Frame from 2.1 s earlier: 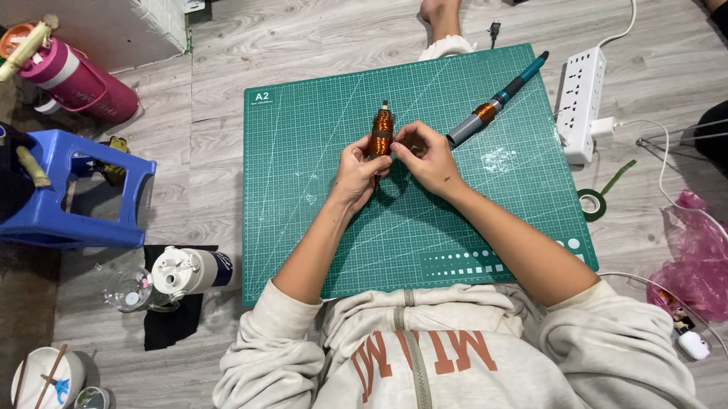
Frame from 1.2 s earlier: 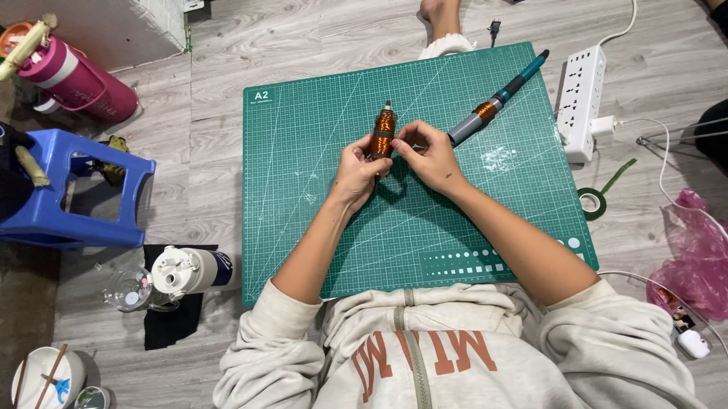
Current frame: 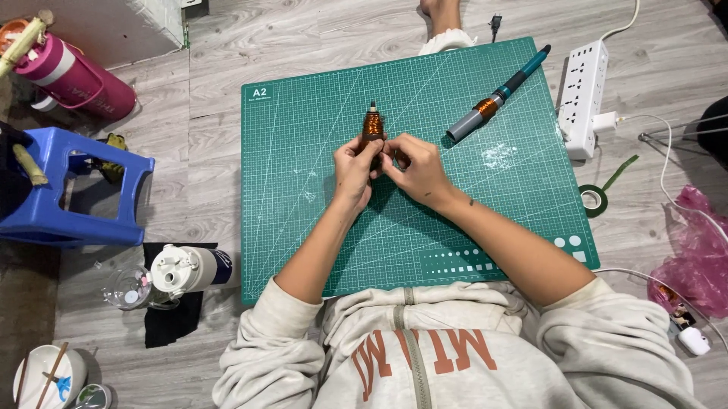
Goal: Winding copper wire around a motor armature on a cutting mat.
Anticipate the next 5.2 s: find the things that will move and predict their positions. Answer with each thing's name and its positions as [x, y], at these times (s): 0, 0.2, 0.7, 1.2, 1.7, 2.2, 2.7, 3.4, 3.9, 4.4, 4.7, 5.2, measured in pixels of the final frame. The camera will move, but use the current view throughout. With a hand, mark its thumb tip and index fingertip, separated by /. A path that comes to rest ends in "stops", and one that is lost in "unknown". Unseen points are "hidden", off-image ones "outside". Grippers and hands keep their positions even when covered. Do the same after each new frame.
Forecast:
copper-wound motor armature: [373, 134] [374, 136] [372, 136] [371, 135] [375, 131] [375, 132] [374, 134] [375, 136] [376, 133] [385, 134] [389, 135] [404, 122]
left hand: [384, 141]/[384, 133] [384, 143]/[384, 133] [374, 136]/[381, 133] [378, 140]/[383, 130] [382, 147]/[384, 128] [376, 140]/[384, 128] [382, 141]/[384, 128] [385, 145]/[386, 133] [387, 149]/[385, 131] [394, 159]/[392, 125] [392, 164]/[390, 123] [395, 153]/[385, 131]
right hand: [382, 151]/[384, 153] [381, 155]/[385, 157] [381, 155]/[385, 160] [390, 151]/[394, 155] [388, 148]/[391, 146] [379, 156]/[387, 149] [388, 148]/[388, 152] [383, 158]/[386, 156] [395, 146]/[398, 150] [386, 147]/[383, 133] [385, 154]/[383, 134] [399, 137]/[404, 118]

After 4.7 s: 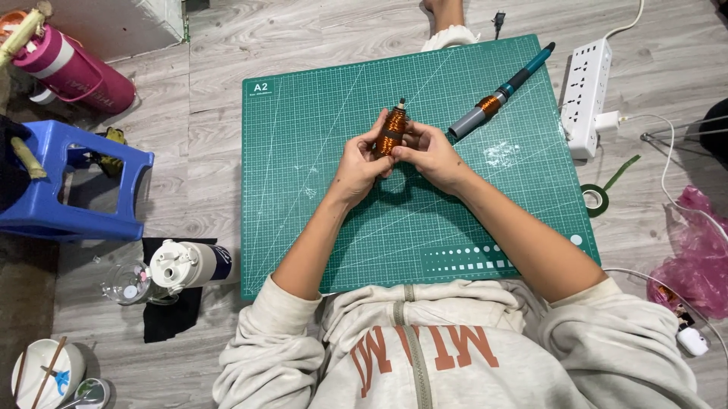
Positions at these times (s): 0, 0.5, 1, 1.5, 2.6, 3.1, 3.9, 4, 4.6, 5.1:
copper-wound motor armature: [392, 132] [408, 118] [406, 118] [403, 121] [409, 115] stops
left hand: [395, 160]/[393, 120] [398, 149]/[389, 127] [392, 143]/[391, 139] [388, 144]/[388, 140] [392, 137]/[389, 138] [391, 138]/[389, 135] [390, 134]/[387, 131] [390, 135]/[389, 131] [391, 139]/[388, 141] [394, 143]/[392, 143]
right hand: [388, 150]/[386, 130] [402, 133]/[408, 115] [394, 134]/[404, 117] [389, 136]/[399, 122] [393, 130]/[404, 115] stops

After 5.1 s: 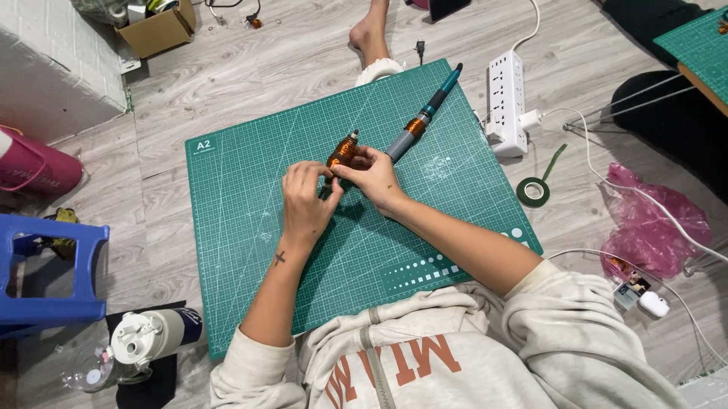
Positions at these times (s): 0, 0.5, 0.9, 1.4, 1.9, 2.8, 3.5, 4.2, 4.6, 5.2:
left hand: [334, 179]/[331, 179] [331, 182]/[327, 179] [334, 185]/[326, 178] [334, 181]/[331, 178] [331, 180]/[328, 181] [326, 181]/[324, 174] [332, 182]/[325, 174] [332, 185]/[323, 175] [329, 185]/[316, 173] [341, 180]/[337, 158]

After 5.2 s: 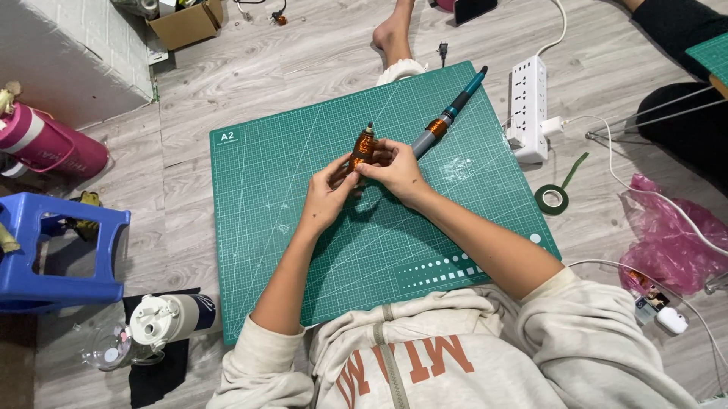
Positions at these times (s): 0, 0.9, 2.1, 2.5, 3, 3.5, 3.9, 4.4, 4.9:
copper-wound motor armature: [363, 151] [357, 170] [358, 181] [357, 182] [354, 180] [342, 169] [347, 171] [341, 164] [341, 164]
left hand: [357, 173]/[354, 152] [360, 181]/[352, 140] [365, 189]/[360, 164] [365, 187]/[367, 164] [365, 188]/[367, 164] [355, 174]/[351, 149] [357, 178]/[356, 155] [351, 169]/[343, 143] [352, 169]/[340, 147]
right hand: [353, 168]/[362, 149] [354, 192]/[358, 158] [377, 168]/[374, 167] [379, 162]/[380, 166] [378, 157]/[378, 160] [384, 154]/[384, 150] [390, 139]/[389, 136] [375, 165]/[379, 151] [372, 161]/[372, 160]

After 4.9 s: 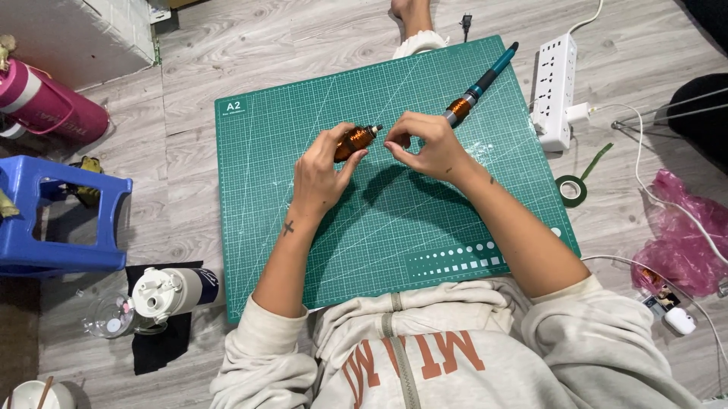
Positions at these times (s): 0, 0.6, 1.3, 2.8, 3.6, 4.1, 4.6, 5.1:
left hand: [364, 149]/[353, 123] [366, 150]/[354, 127] [366, 150]/[353, 128] [367, 153]/[362, 126] [369, 154]/[362, 132] [369, 153]/[361, 130] [370, 157]/[352, 124] [365, 158]/[337, 127]
right hand: [386, 141]/[387, 140] [386, 142]/[387, 141] [383, 142]/[385, 143] [389, 131]/[391, 136] [391, 128]/[391, 131] [388, 131]/[387, 134] [405, 124]/[409, 120] [407, 129]/[411, 127]

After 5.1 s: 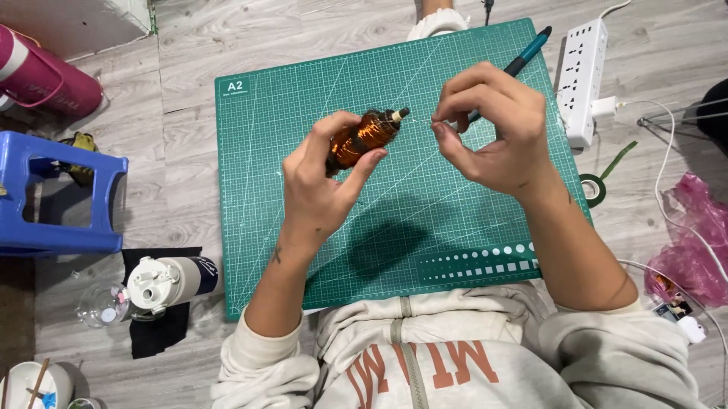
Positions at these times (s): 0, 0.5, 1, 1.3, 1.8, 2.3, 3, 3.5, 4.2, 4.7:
copper-wound motor armature: [363, 137] [374, 136] [376, 137] [377, 137] [380, 143] [379, 134] [382, 149] [392, 154] [375, 135] [378, 142]
left hand: [384, 152]/[355, 116] [393, 144]/[377, 112] [395, 145]/[381, 107] [394, 147]/[380, 116] [392, 150]/[389, 124] [384, 140]/[376, 116] [397, 157]/[390, 127] [400, 164]/[396, 136] [386, 147]/[370, 123] [390, 149]/[373, 127]
right hand: [432, 121]/[438, 118] [428, 117]/[424, 126] [414, 125]/[412, 126] [413, 134]/[413, 127] [398, 132]/[395, 134] [399, 146]/[398, 149] [399, 146]/[395, 140] [410, 127]/[411, 122] [402, 152]/[404, 119] [403, 131]/[400, 124]

